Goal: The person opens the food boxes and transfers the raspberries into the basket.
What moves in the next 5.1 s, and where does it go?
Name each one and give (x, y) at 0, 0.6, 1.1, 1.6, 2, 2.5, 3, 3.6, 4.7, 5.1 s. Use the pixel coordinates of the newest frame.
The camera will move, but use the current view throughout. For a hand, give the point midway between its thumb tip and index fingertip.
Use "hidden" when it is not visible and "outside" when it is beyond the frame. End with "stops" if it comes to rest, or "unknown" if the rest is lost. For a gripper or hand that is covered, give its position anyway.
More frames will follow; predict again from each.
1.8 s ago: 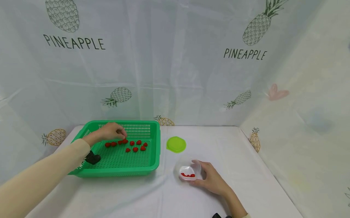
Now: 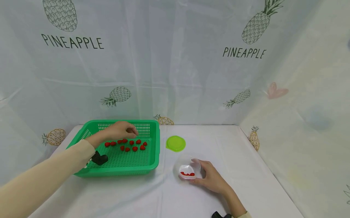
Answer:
red raspberry: (185, 174) (185, 174) (185, 174) (185, 174) (185, 174) (185, 174) (185, 174) (185, 175) (184, 166) (184, 166)
left hand: (135, 138) (159, 141) (178, 152) (188, 166) (188, 168) (186, 171) (186, 175) (184, 177) (186, 167) (186, 167)

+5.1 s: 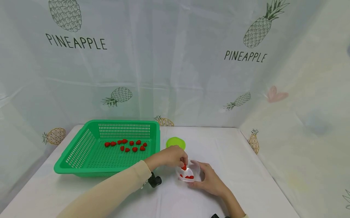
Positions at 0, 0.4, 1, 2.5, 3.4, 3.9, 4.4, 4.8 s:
red raspberry: (184, 168) (183, 163) (162, 138) (119, 141) (117, 148) stops
left hand: (185, 169) (184, 164) (162, 139) (117, 143) (115, 148) (116, 148) (122, 142) (142, 137)

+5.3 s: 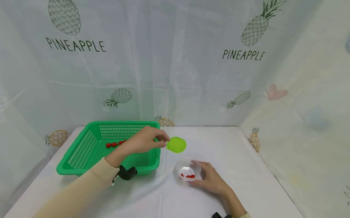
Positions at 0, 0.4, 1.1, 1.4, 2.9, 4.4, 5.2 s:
red raspberry: (188, 176) (188, 176) (188, 176) (188, 176) (189, 173) (141, 132) (114, 138)
left hand: (167, 146) (186, 159) (190, 170) (190, 173) (189, 174) (139, 133) (112, 139)

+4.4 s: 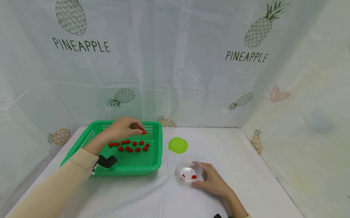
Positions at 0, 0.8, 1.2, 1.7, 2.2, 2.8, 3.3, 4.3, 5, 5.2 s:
red raspberry: (144, 132) (116, 138) (115, 141) (115, 149) stops
left hand: (142, 132) (114, 139) (113, 143) (113, 149) (113, 149) (115, 145) (129, 138) (166, 149) (192, 166) (193, 170)

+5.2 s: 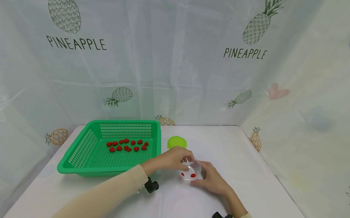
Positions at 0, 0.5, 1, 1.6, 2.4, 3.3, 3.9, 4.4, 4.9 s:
red raspberry: (193, 175) (193, 175) (193, 175) (193, 174) (192, 168) (153, 142) (118, 136) (109, 138) (106, 142)
left hand: (192, 169) (194, 173) (195, 176) (195, 178) (193, 170) (152, 146) (116, 138) (107, 141) (103, 143)

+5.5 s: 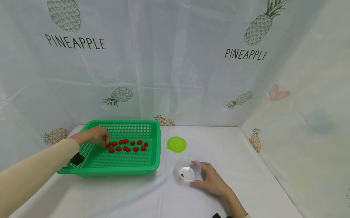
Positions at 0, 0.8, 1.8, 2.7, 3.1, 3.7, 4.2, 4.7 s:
left hand: (103, 147) (108, 144) (161, 147) (185, 170) (185, 173) (186, 177) stops

